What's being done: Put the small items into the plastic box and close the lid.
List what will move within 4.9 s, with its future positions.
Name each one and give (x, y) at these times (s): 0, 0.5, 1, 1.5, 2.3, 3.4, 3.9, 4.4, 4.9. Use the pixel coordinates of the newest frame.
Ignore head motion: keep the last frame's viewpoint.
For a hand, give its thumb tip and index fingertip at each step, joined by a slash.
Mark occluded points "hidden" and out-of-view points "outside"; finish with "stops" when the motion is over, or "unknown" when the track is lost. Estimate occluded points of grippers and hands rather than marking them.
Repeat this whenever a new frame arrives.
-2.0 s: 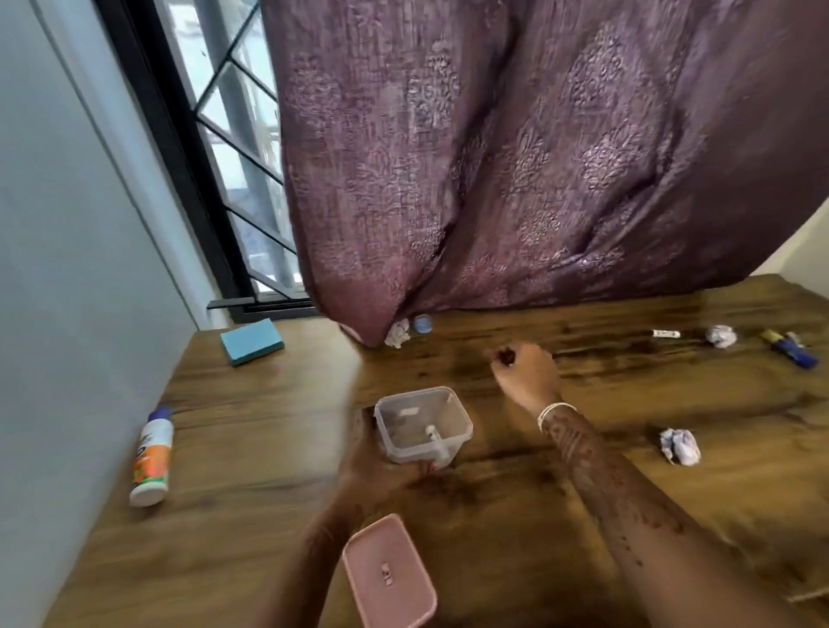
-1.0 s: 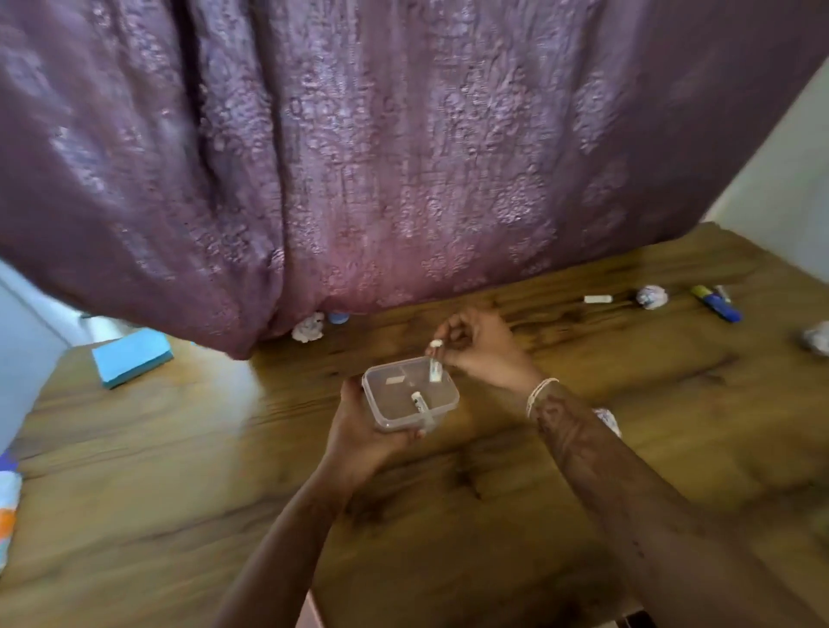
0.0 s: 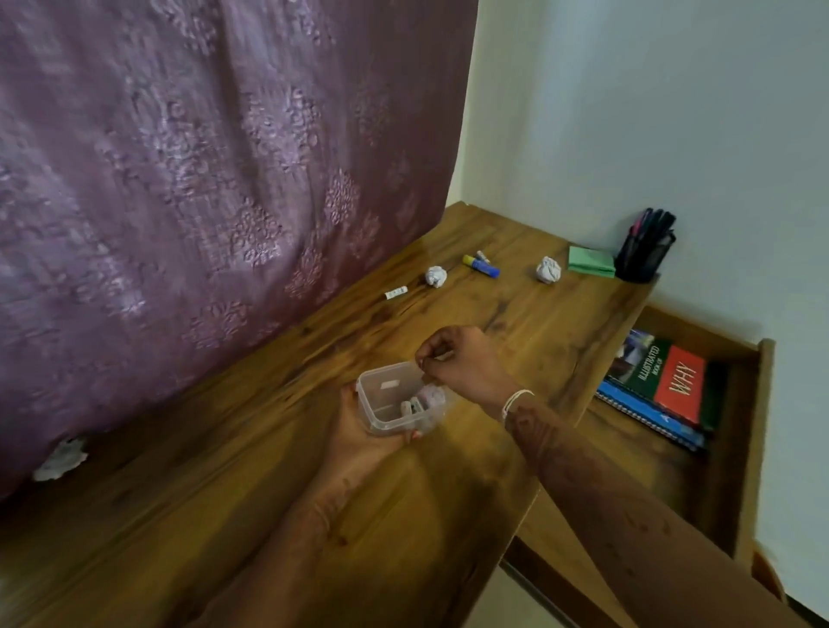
clear plastic box: (400, 399) (396, 351) (380, 342) (376, 333) (426, 319) (429, 278) (399, 301) (301, 369) (169, 468)
small white battery: (407, 409) (400, 361) (385, 348) (382, 340) hidden hidden hidden hidden hidden
small white battery: (483, 256) (483, 256) (483, 256) (483, 256) (483, 256) (492, 247) (412, 274) (315, 361) hidden
left hand: (418, 444)/(380, 389) (417, 379)/(372, 341) (398, 366)/(353, 334) (397, 365)/(356, 329) (437, 353)/(403, 314) (440, 305)/(409, 275) (421, 329)/(380, 292) (351, 389)/(288, 353) (202, 506)/(114, 488)
right hand: (427, 365)/(420, 363) (422, 304)/(412, 291) (405, 294)/(385, 284) (385, 308)/(398, 313) (449, 283)/(454, 294) (492, 252)/(490, 248) (412, 282)/(414, 267) (315, 366)/(310, 360) (189, 396)/(180, 403)

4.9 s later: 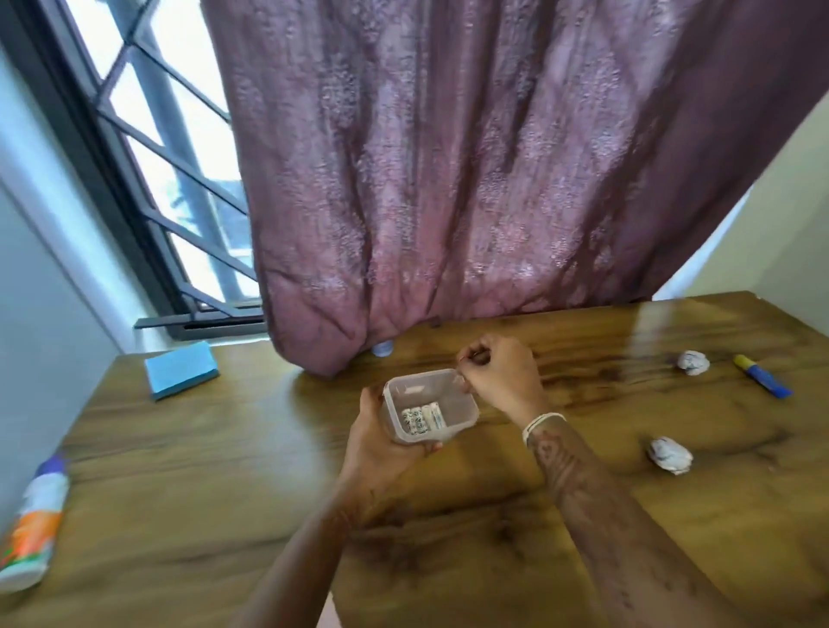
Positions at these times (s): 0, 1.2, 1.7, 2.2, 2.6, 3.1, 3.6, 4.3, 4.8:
clear plastic box: (430, 407) (337, 425) (342, 438) (321, 464) (302, 509) outside outside outside outside
pink box lid: (330, 614) (330, 614) (330, 614) (330, 614) (330, 614) (330, 614) (319, 616) outside outside
small light blue round item: (382, 348) (382, 348) (380, 365) (326, 468) (305, 515) outside outside hidden hidden
left hand: (439, 448)/(396, 399) (355, 460)/(305, 425) (353, 480)/(310, 435) (361, 503)/(329, 438) (346, 554)/(315, 479) outside/(229, 625) outside outside outside
right hand: (464, 363)/(459, 365) (380, 358)/(385, 335) (378, 361)/(376, 349) (320, 479)/(324, 456) (295, 519)/(304, 500) (311, 599)/(309, 609) outside outside outside

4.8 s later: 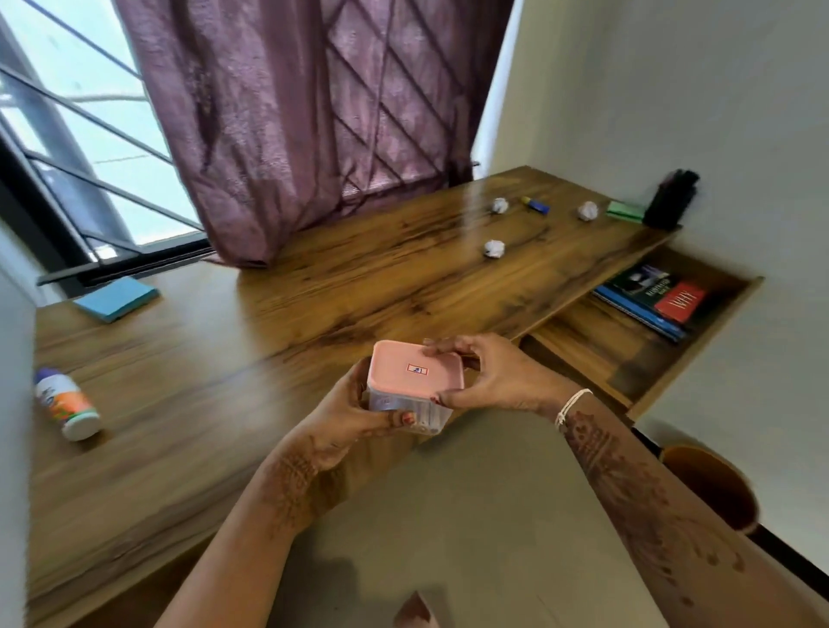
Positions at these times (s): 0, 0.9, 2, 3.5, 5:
clear plastic box: (412, 407) (627, 399) (677, 321) (661, 339) hidden
pink box lid: (416, 369) (603, 362) (662, 319) (647, 336) (628, 284)
wooden desk drawer: (635, 339) (635, 339) (635, 339) (635, 339) (632, 301)
left hand: (412, 427)/(400, 360) (620, 367)/(579, 352) (671, 283)/(655, 305) (690, 335)/(630, 334) (638, 317)/(631, 283)
right hand: (437, 401)/(424, 353) (650, 358)/(622, 372) (694, 277)/(672, 298) (651, 310)/(642, 323) (660, 293)/(651, 290)

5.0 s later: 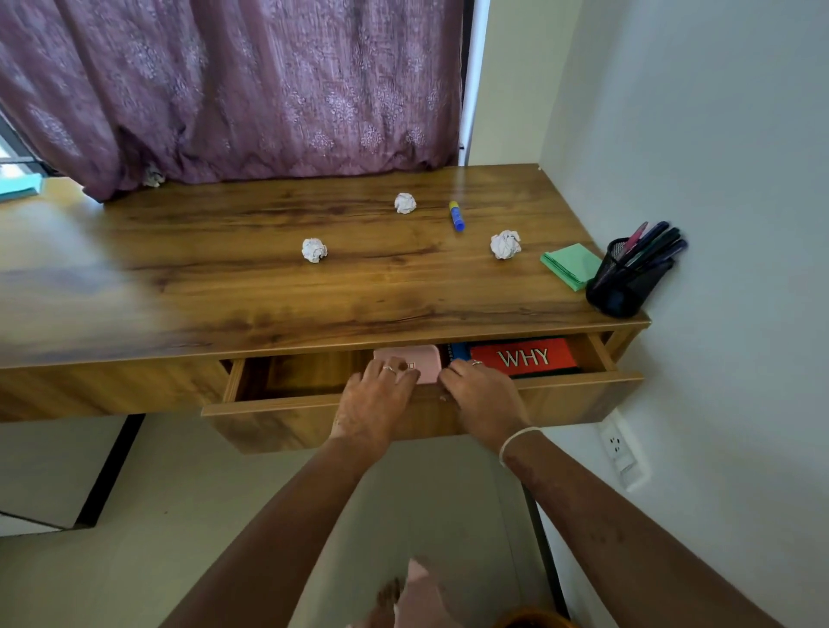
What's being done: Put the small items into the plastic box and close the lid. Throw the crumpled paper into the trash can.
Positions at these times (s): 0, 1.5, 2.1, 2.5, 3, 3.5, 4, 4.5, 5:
wooden desk drawer: (425, 388) (397, 363) (300, 349) stops
crumpled paper ball: (153, 177) (153, 177) (153, 177) (153, 177) (153, 177) (153, 177) (155, 171) (136, 176) (159, 219)
left hand: (390, 412)/(413, 362) (308, 368)/(317, 333) (82, 360)/(75, 332) (10, 329)/(14, 301) (97, 266)/(106, 245) (151, 193)/(152, 183) (169, 183)/(162, 168) (143, 170)/(151, 174) (162, 209)/(171, 214)
right hand: (456, 397)/(443, 386) (414, 357)/(403, 328) (173, 327)/(175, 306) (88, 309)/(98, 295) (143, 243)/(153, 227) (182, 214)/(194, 210) (178, 209)/(187, 209) (187, 224)/(190, 221) (290, 252)/(313, 233)

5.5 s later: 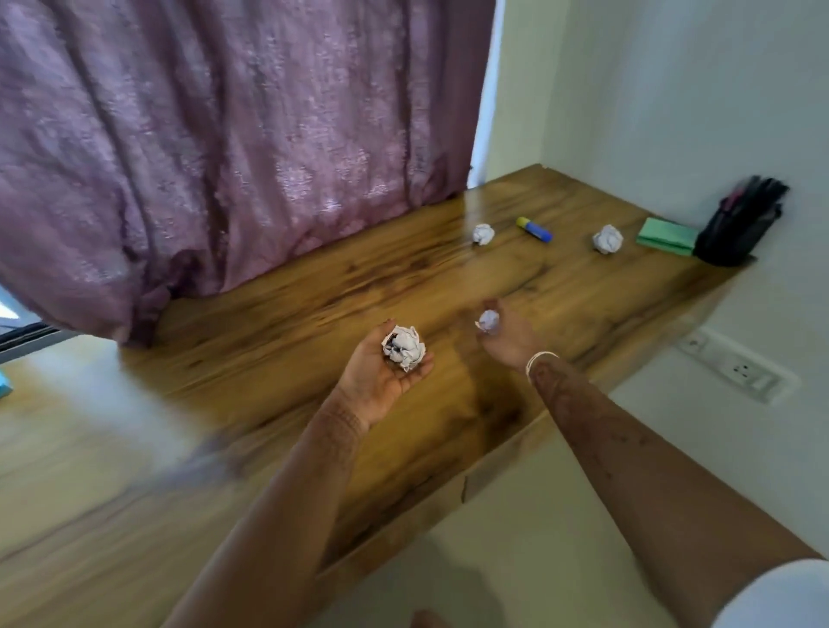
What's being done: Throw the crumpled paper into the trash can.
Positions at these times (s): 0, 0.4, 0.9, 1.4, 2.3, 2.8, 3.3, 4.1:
crumpled paper ball: (404, 347) (673, 382) outside (780, 608) hidden hidden hidden hidden
crumpled paper ball: (488, 320) (756, 402) outside outside hidden hidden hidden hidden
left hand: (400, 324)/(414, 338) (652, 347)/(683, 371) outside (778, 583)/(778, 603) outside (804, 319)/(815, 325) (559, 278)/(561, 281) (491, 242)/(481, 212)
right hand: (475, 332)/(478, 314) (747, 363)/(735, 383) outside outside outside outside (630, 259)/(624, 261) (538, 267)/(534, 263)

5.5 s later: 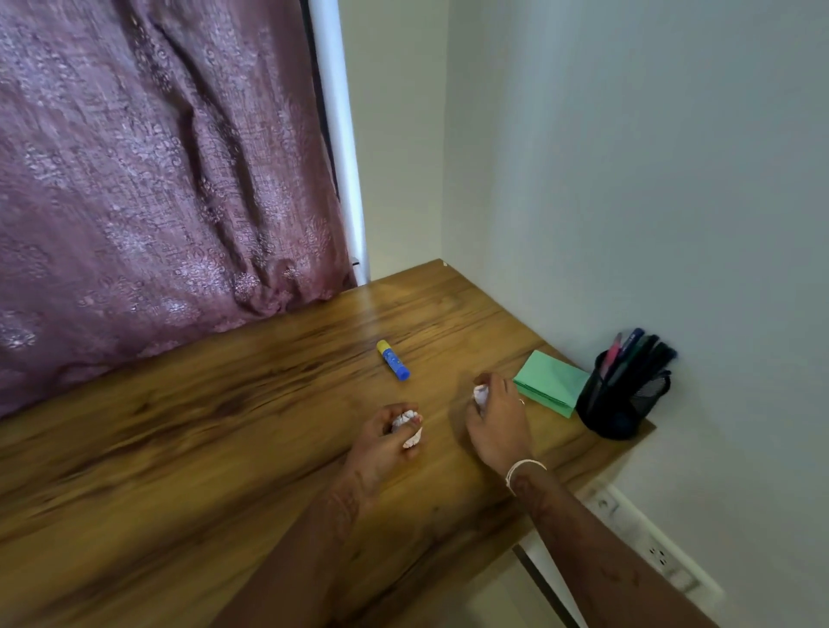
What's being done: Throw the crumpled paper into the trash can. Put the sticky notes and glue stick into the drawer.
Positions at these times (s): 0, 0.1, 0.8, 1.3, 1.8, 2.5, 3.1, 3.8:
crumpled paper ball: (408, 427) (424, 427) outside outside outside hidden hidden hidden
crumpled paper ball: (482, 396) (502, 406) outside outside outside hidden hidden hidden
left hand: (420, 418)/(418, 408) (433, 415)/(432, 407) outside outside outside outside outside outside
right hand: (468, 398)/(478, 378) (487, 406)/(496, 395) outside outside outside outside outside outside

